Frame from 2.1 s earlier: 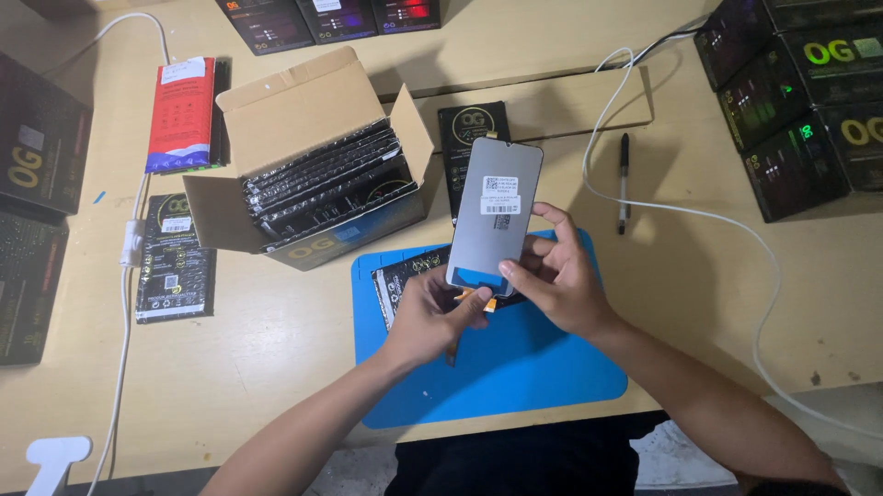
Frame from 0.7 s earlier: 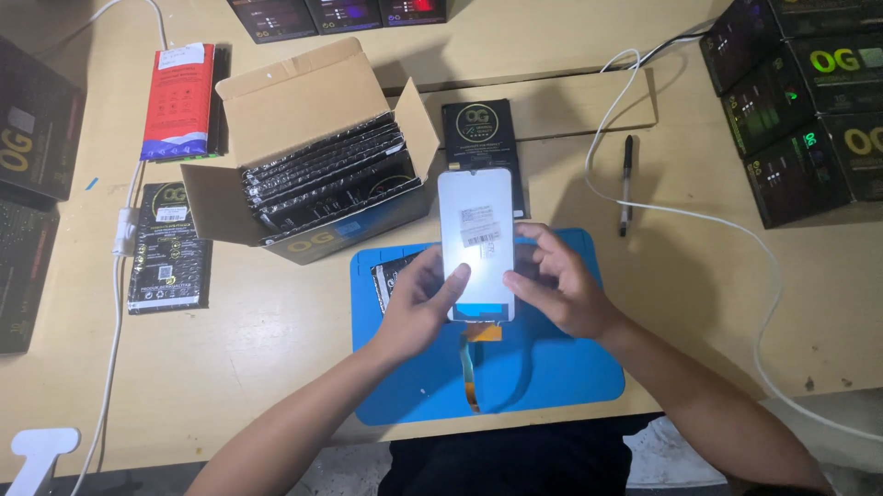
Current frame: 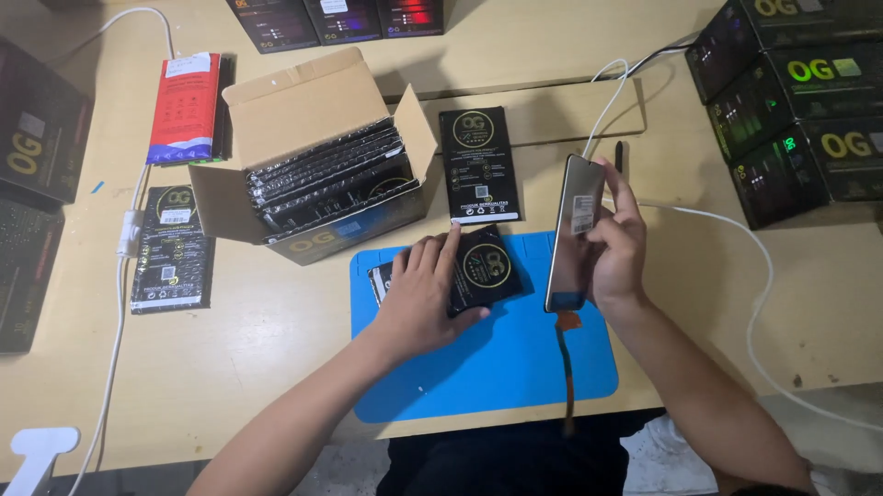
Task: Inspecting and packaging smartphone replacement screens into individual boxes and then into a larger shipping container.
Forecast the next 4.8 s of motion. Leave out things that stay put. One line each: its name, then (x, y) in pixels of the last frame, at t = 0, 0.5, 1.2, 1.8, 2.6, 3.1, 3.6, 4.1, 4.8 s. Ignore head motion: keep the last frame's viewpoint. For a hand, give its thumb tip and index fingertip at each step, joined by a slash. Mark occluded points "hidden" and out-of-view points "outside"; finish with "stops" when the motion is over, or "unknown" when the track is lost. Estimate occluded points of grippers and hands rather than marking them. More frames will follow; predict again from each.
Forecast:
phone screen with orange flex cable: (575, 234) (583, 205) (574, 204) (572, 206) (585, 199) (573, 200) (573, 203) hidden hidden
black OG bubble pouch: (461, 274) (461, 279) (454, 284) (450, 291) (449, 279) (455, 273) (458, 273) (449, 259) (373, 214)
left hand: (484, 314)/(455, 228) (497, 322)/(460, 224) (486, 319)/(463, 221) (489, 322)/(465, 226) (494, 312)/(457, 220) (496, 310)/(475, 226) (491, 311)/(461, 227) (478, 284)/(443, 211) (324, 217)/(305, 224)
right hand: (592, 235)/(607, 161) (595, 215)/(654, 165) (593, 209)/(657, 168) (591, 213)/(653, 172) (604, 209)/(682, 170) (586, 215)/(661, 170) (584, 218)/(662, 171) (490, 297)/(488, 237) (525, 244)/(537, 202)

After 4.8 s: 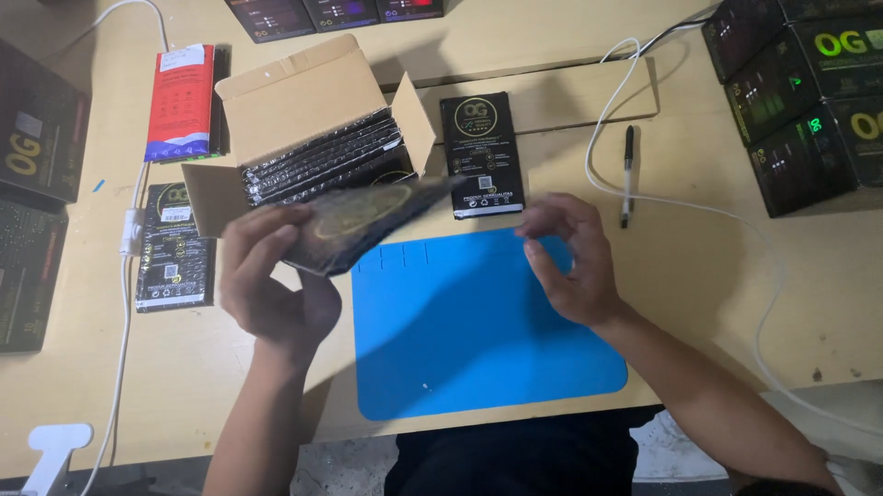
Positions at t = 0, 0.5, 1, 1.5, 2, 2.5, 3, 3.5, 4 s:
black OG bubble pouch: (362, 220) (371, 188) hidden hidden hidden hidden hidden hidden hidden
black OG bubble pouch: (481, 154) (481, 154) (493, 169) (521, 164) (409, 281) (450, 263) (453, 272) (446, 266) (412, 300)
phone screen with orange flex cable: hidden hidden hidden hidden hidden hidden hidden (575, 216) (539, 274)
left hand: (315, 220)/(295, 228) (357, 212)/(350, 196) (366, 219)/(321, 177) (447, 256)/(434, 247) (468, 327)/(352, 206) (465, 286)/(454, 216) (475, 306)/(478, 231) (471, 307)/(454, 233) (474, 310)/(509, 304)
right hand: (529, 240)/(542, 196) (505, 227)/(507, 192) (520, 222)/(529, 183) (547, 231)/(551, 177) (477, 335)/(465, 301) (528, 266)/(511, 254) (513, 268)/(510, 266) (660, 187)/(636, 210) (577, 213)/(573, 235)

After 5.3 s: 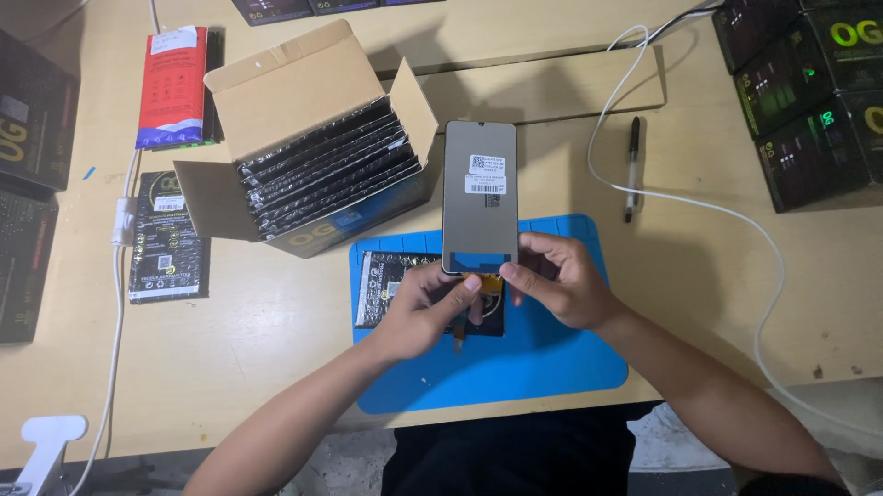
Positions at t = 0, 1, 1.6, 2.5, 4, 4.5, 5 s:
phone screen with orange flex cable: (480, 198) (503, 177) (565, 134) (520, 159) (499, 217) (459, 204) (476, 199)
left hand: (477, 281)/(489, 304) (484, 273)/(496, 281) (489, 293)/(494, 246) (489, 307)/(493, 297) (476, 278)/(483, 271) (389, 224)/(376, 219) (425, 227)/(413, 214)
right hand: (495, 264)/(504, 290) (509, 253)/(511, 275) (570, 198)/(562, 225) (528, 222)/(524, 248) (509, 286)/(487, 261) (544, 204)/(541, 197) (568, 194)/(561, 202)

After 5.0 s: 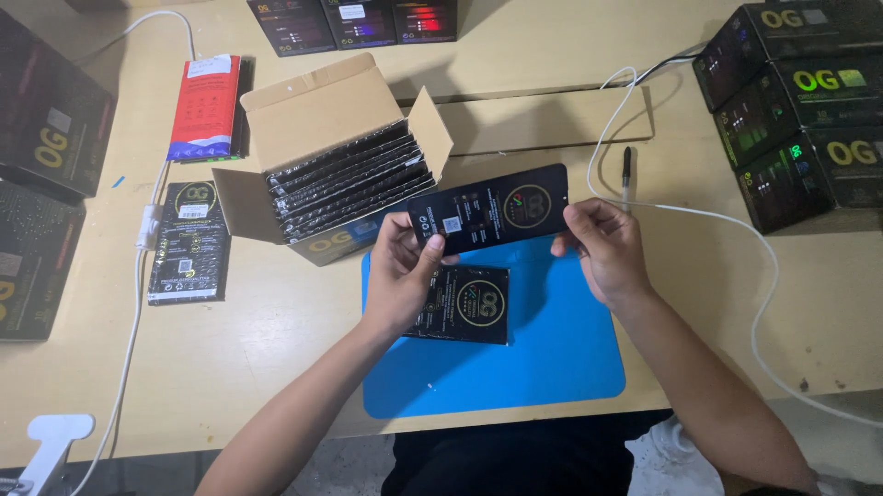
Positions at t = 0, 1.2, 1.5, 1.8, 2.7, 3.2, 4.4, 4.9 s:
phone screen with orange flex cable: (486, 212) (453, 170) (490, 200) (486, 207) (466, 206) (491, 279) (496, 262) (487, 219)
left hand: (439, 235)/(428, 223) (432, 241)/(418, 211) (451, 275)/(451, 233) (439, 275)/(445, 228) (442, 261)/(446, 209) (450, 270)/(476, 278) (449, 259)/(462, 289) (421, 223)/(450, 243)
right hand: (568, 210)/(562, 218) (575, 254)/(575, 249) (603, 225)/(598, 227) (598, 253)/(592, 247) (546, 238)/(555, 237) (571, 218)/(568, 235) (591, 227)/(591, 246) (606, 185)/(598, 199)

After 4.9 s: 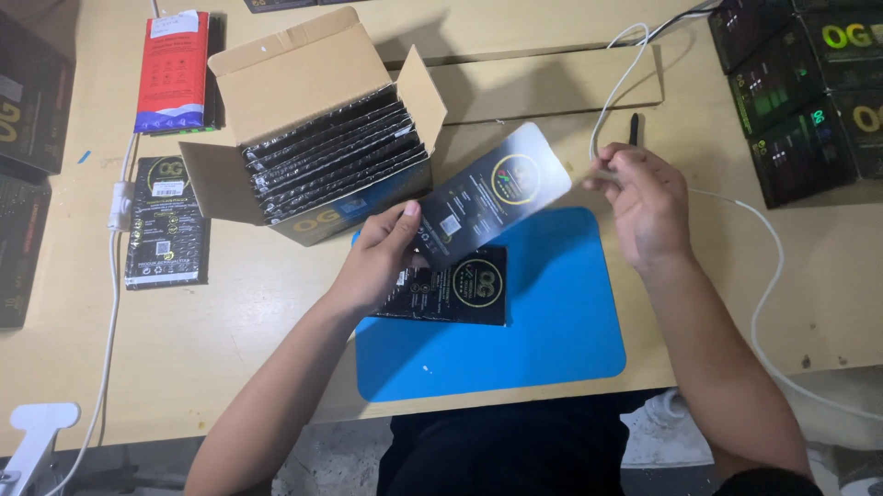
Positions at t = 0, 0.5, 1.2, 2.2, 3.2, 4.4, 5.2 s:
black OG bubble pouch: (441, 289) (441, 289) (441, 289) (445, 281) (436, 246) (450, 236) (336, 109)
phone screen with orange flex cable: (488, 197) (488, 196) (496, 200) (562, 170) (566, 167) hidden hidden
left hand: (416, 202)/(449, 223) (434, 210)/(471, 215) (437, 224)/(465, 211) (463, 338)/(471, 226) (477, 289)/(440, 181) (483, 272)/(462, 182) (276, 137)/(282, 111)
right hand: (617, 159)/(608, 175) (484, 277)/(472, 245) (557, 193)/(539, 165) (601, 161)/(626, 124) (607, 168)/(648, 128) (492, 261)/(481, 222) (541, 230)/(508, 208)

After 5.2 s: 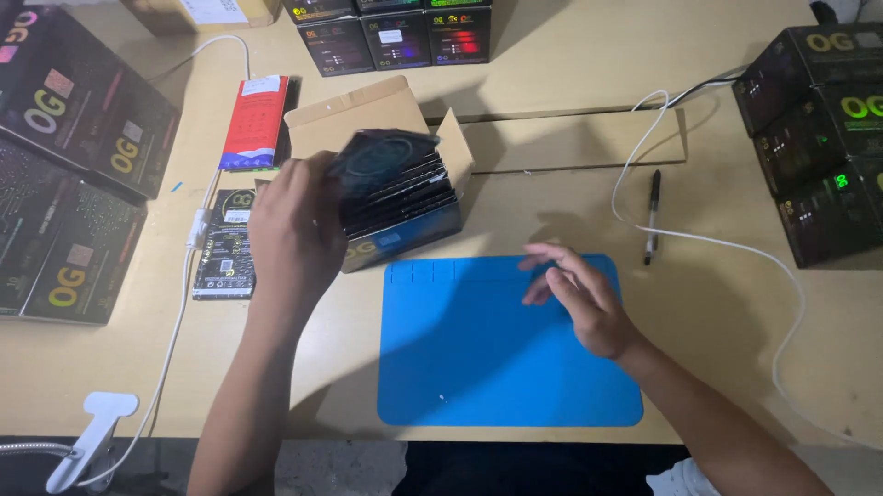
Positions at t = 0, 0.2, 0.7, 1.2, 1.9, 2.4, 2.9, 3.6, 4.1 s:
black OG bubble pouch: (378, 160) (405, 175) hidden hidden hidden hidden hidden hidden hidden
OG cardboard box of screens: (390, 201) (390, 201) (382, 200) (445, 271) (469, 297) stops
left hand: (329, 179)/(337, 160) (375, 196)/(378, 187) (414, 253)/(394, 194) (470, 327)/(461, 282) (490, 323)/(489, 274) (486, 317)/(479, 272) (339, 274)/(332, 236) (372, 300)/(410, 292) (428, 342)/(426, 324)
right hand: (555, 271)/(526, 250) (544, 277)/(513, 271) (525, 287)/(501, 289) (570, 247)/(558, 221) (560, 272)/(533, 237) (526, 300)/(511, 264) (532, 302)/(531, 265) (585, 325)/(535, 295) (525, 342)/(523, 336)

